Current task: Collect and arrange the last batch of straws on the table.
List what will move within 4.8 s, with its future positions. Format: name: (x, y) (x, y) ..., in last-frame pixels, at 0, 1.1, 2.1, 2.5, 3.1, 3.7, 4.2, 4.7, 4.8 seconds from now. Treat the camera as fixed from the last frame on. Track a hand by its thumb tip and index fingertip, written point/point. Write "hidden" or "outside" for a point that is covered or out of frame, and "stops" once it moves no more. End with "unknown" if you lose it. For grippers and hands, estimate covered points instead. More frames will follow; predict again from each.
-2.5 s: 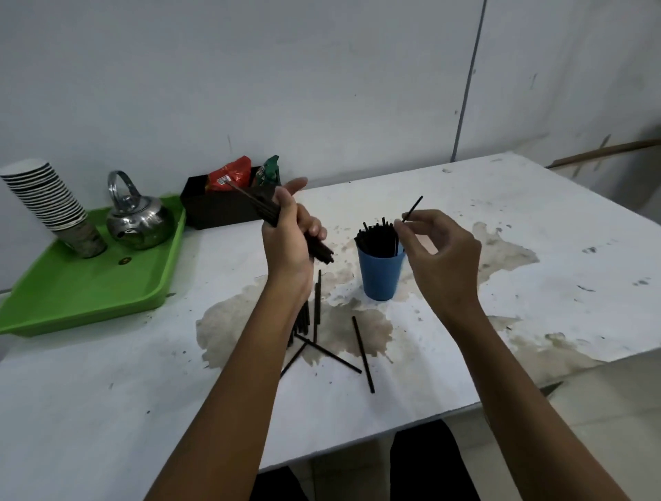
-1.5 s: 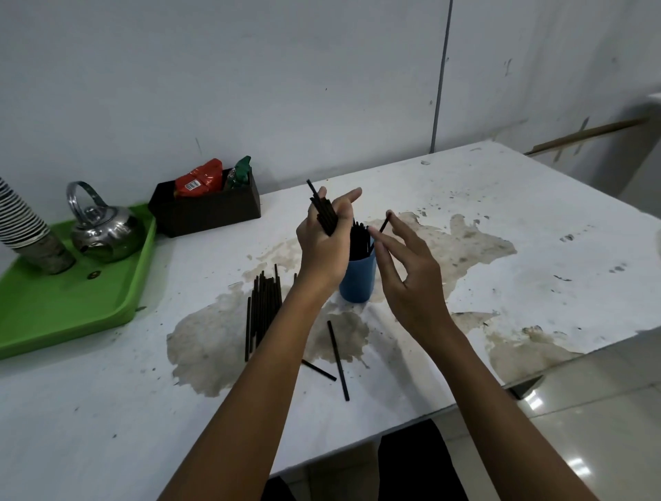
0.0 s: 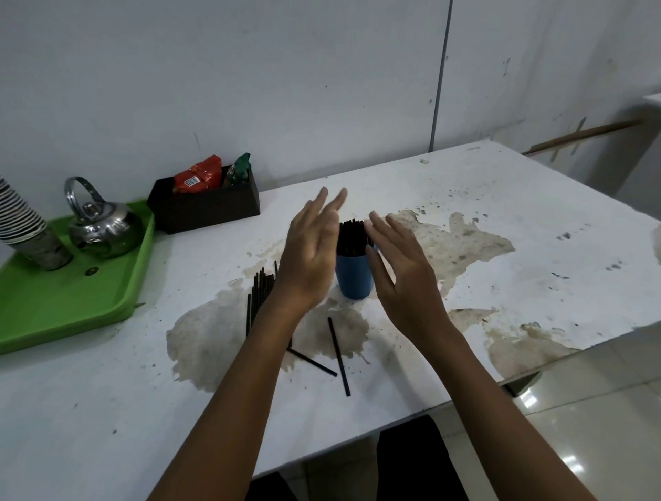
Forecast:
single black straw: hidden (254, 374) (218, 303) hidden hidden hidden hidden hidden hidden
single black straw: (307, 358) (298, 330) (309, 320) hidden hidden hidden hidden hidden hidden
single black straw: (339, 356) (313, 328) (354, 321) hidden hidden hidden hidden hidden hidden
left hand: (333, 213)/(343, 189) (265, 371)/(249, 382) (225, 298)/(224, 301) (240, 299)/(239, 305) (234, 310)/(226, 302) (242, 302)/(243, 300) (259, 291)/(252, 287) (268, 305)/(247, 294) (265, 300)/(250, 291)
right hand: (372, 249)/(368, 221) (309, 328)/(313, 332) (341, 330)/(317, 307) (280, 266)/(277, 266) (296, 290)/(290, 282) (272, 327)/(274, 309) (280, 313)/(267, 304) (295, 312)/(273, 298) (303, 308)/(283, 287)

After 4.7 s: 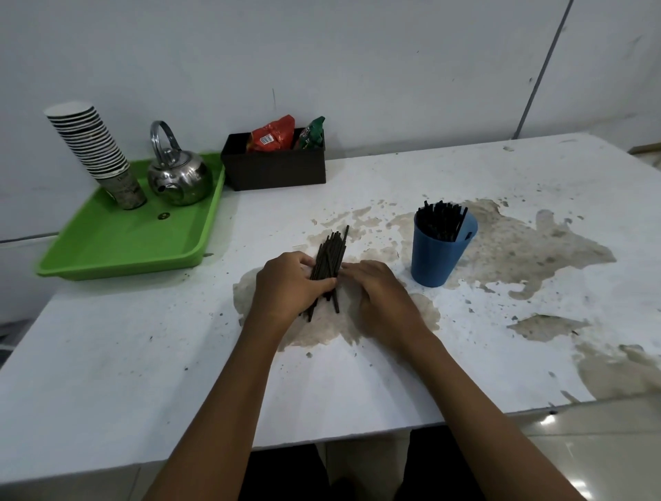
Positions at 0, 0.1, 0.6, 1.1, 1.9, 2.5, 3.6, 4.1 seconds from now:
batch of black straws: (326, 271) (327, 270) (325, 270) (317, 267) (319, 259) (302, 241) (308, 238) (309, 241)
left hand: (337, 276)/(315, 261) (334, 271)/(319, 259) (353, 258)/(307, 266) (328, 267)/(313, 264) (330, 263)/(316, 265) (314, 232)/(315, 242) (323, 238)/(322, 218) (323, 238)/(327, 224)
right hand: (363, 288)/(341, 269) (370, 285)/(352, 261) (359, 277)/(346, 262) (378, 286)/(363, 259) (381, 282)/(364, 257) (372, 278)/(360, 260) (317, 212)/(321, 193) (307, 225)/(320, 203)

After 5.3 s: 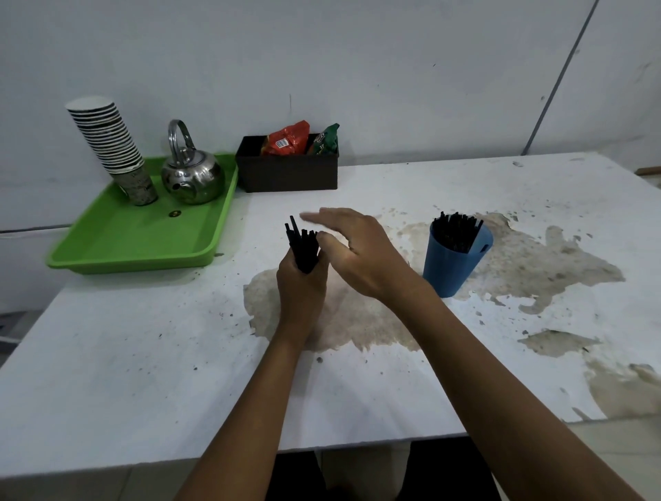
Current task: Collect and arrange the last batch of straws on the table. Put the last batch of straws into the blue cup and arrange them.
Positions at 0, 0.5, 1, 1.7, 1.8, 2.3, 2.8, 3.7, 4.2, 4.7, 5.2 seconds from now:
batch of black straws: (305, 255) (308, 258) (309, 261) (314, 255) (315, 255) (323, 251) (358, 220) (440, 221) (445, 221) (448, 221) (459, 236)
right hand: (322, 231)/(303, 211) (326, 253)/(297, 230) (325, 261)/(301, 234) (442, 262)/(510, 235) (436, 269)/(500, 240) (430, 283)/(474, 251) (421, 289)/(469, 263) (417, 282)/(463, 258) stops

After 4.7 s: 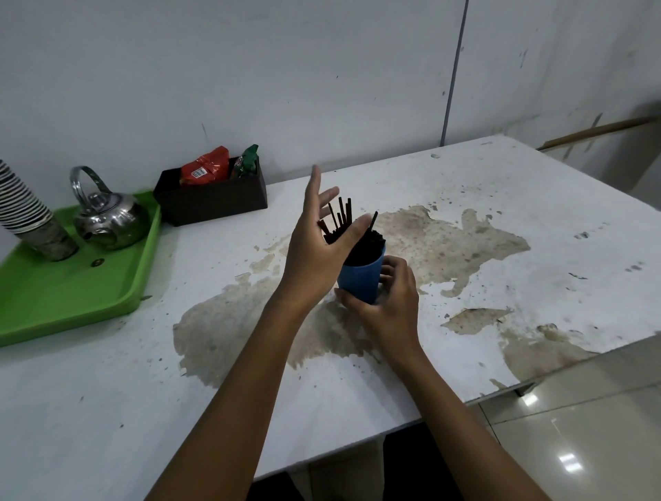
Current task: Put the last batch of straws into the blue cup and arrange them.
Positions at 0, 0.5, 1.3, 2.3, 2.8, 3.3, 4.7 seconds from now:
batch of black straws: (342, 228) (353, 241) stops
left hand: (368, 213)/(317, 167) (359, 195)/(370, 166) (333, 216)/(343, 199) (336, 232)/(329, 207) (345, 239)/(342, 211) (354, 238)/(346, 201) (353, 266)/(353, 222)
right hand: (337, 290)/(376, 259) (337, 291)/(375, 260) (352, 282)/(382, 235) (385, 225)/(372, 204) (372, 231)/(357, 209) (379, 239)/(366, 215) (339, 288)/(356, 252)

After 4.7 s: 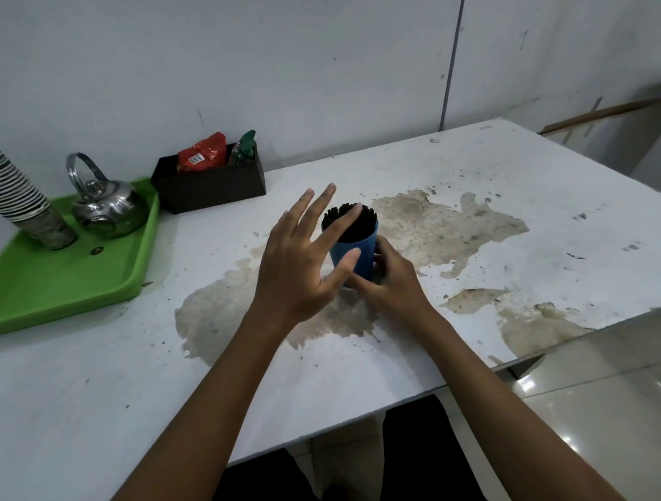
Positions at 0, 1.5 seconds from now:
blue plastic cup: (354, 252) (322, 213)
batch of black straws: (348, 221) (317, 186)
left hand: (353, 246)/(353, 203) (274, 232)/(262, 219)
right hand: (340, 269)/(356, 234) (312, 230)/(328, 207)

